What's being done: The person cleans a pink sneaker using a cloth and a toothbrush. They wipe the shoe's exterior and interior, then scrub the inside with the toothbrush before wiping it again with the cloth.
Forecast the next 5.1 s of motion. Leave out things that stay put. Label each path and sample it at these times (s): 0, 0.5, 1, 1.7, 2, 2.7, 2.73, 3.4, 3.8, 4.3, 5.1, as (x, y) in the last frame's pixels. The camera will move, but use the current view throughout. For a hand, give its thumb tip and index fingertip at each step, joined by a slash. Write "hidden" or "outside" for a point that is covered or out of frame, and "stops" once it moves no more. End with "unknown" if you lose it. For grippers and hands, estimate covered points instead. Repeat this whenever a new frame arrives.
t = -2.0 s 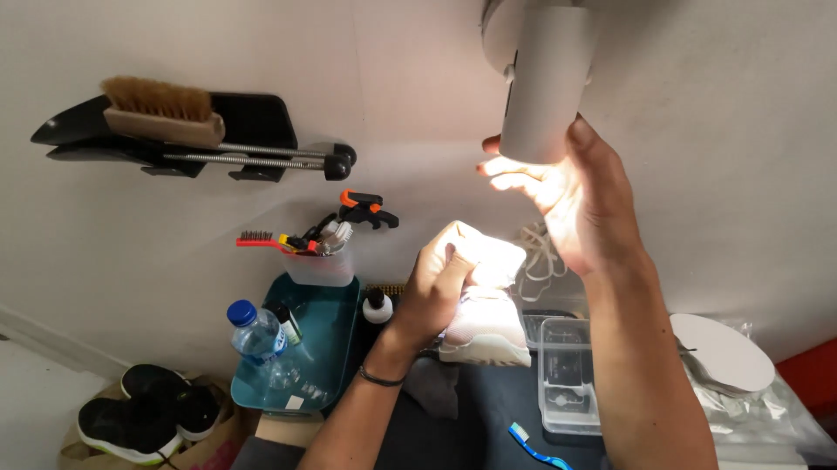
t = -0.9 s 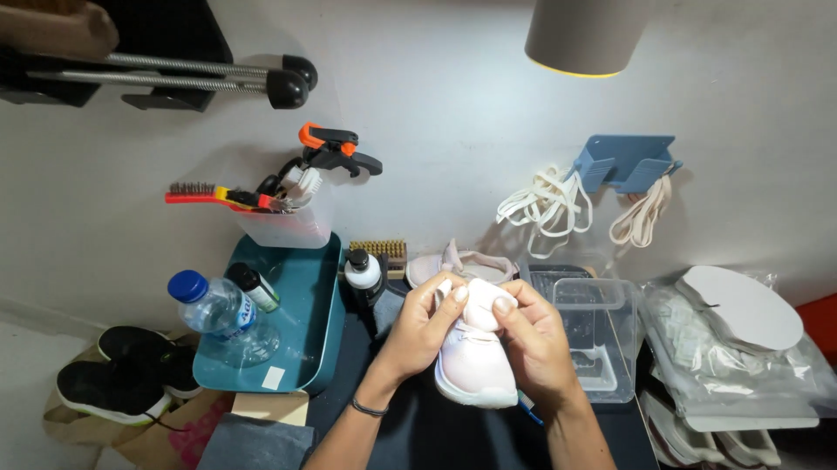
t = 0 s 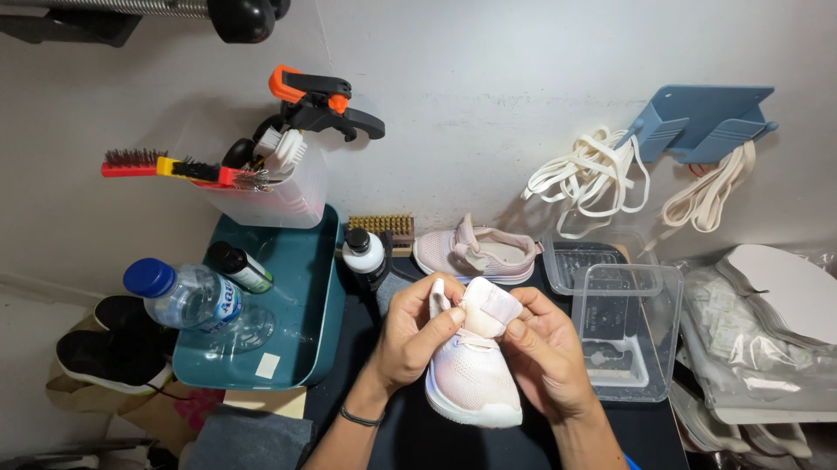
pink sneaker: (473, 359) (485, 359) (467, 349) (480, 351) (493, 355) (497, 354) (497, 354) (475, 360) (488, 357) (496, 354) (497, 371)
left hand: (461, 314)/(459, 314) (468, 322)/(473, 310) (466, 305)/(450, 309) (481, 310)/(471, 307) (465, 327)/(470, 303) (462, 322)/(454, 312) (463, 322)/(454, 312) (458, 315)/(445, 308) (455, 317)/(447, 308) (462, 315)/(454, 305) (474, 328)/(469, 313)
right hand: (509, 327)/(502, 306) (517, 318)/(514, 303) (492, 332)/(499, 292) (492, 323)/(490, 334) (509, 318)/(503, 333) (518, 317)/(489, 304) (517, 318)/(489, 305) (512, 336)/(505, 343) (516, 320)/(505, 334) (521, 313)/(514, 328) (502, 347)/(510, 335)

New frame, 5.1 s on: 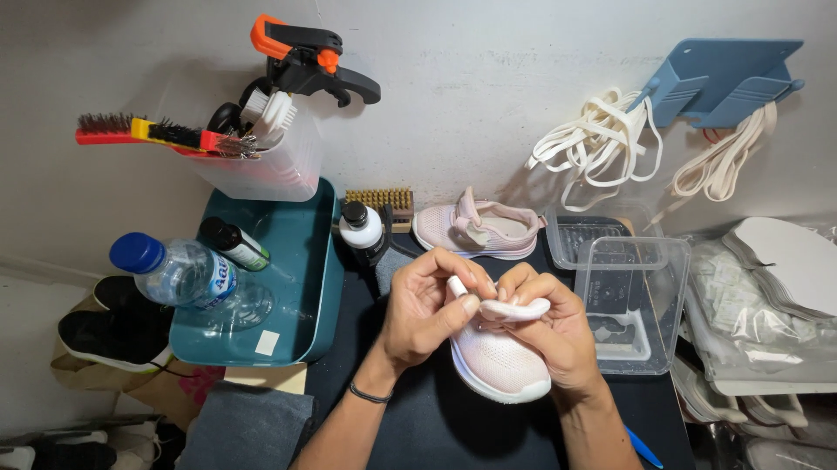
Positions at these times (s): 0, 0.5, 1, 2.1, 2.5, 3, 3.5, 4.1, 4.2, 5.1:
pink sneaker: (500, 345) (508, 326) (499, 337) (474, 329) (476, 333) (475, 339) (470, 337) (481, 331) (485, 326) (506, 288)
left hand: (476, 301)/(471, 286) (498, 334)/(488, 322) (495, 303)/(474, 295) (475, 277)/(471, 276) (480, 283)/(473, 281) (485, 289)/(479, 278) (475, 277)/(471, 269) (457, 268)/(477, 257) (462, 281)/(480, 260) (475, 273)/(462, 267)
right hand: (506, 321)/(514, 309) (518, 320)/(534, 336) (515, 290)/(520, 261) (509, 289)/(505, 266) (512, 285)/(506, 270) (491, 297)/(502, 275) (472, 313)/(492, 269) (503, 290)/(506, 264) (508, 286)/(511, 263) (571, 377)/(552, 247)

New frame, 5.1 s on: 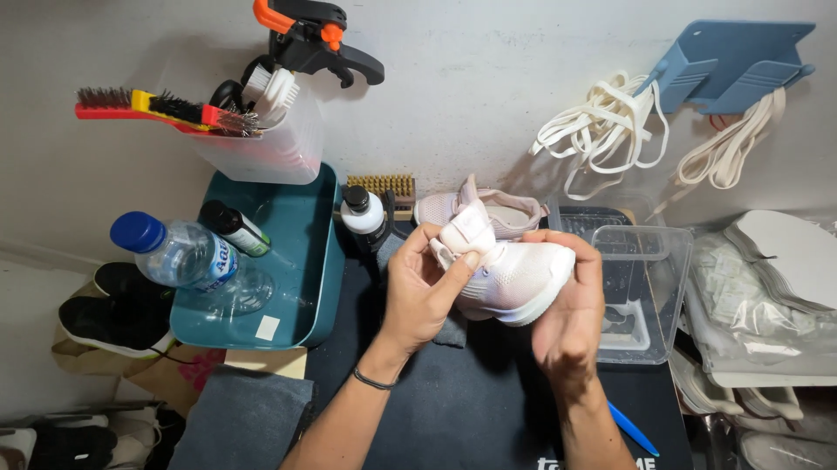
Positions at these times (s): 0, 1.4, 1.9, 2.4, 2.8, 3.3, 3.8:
pink sneaker: (507, 272) (534, 275) (545, 254) (539, 254) (537, 254) (543, 265) (488, 406)
left hand: (476, 257)/(463, 251) (478, 279)/(468, 321) (500, 308)/(528, 310) (482, 281)/(527, 297) (484, 277)/(526, 303) (491, 291)/(534, 332) (496, 403)/(494, 401)
right hand: (572, 357)/(554, 231) (531, 310)/(572, 210) (532, 278)/(574, 217) (509, 281)/(565, 219) (523, 272)/(561, 222) (583, 259)/(553, 228) (503, 354)/(487, 327)

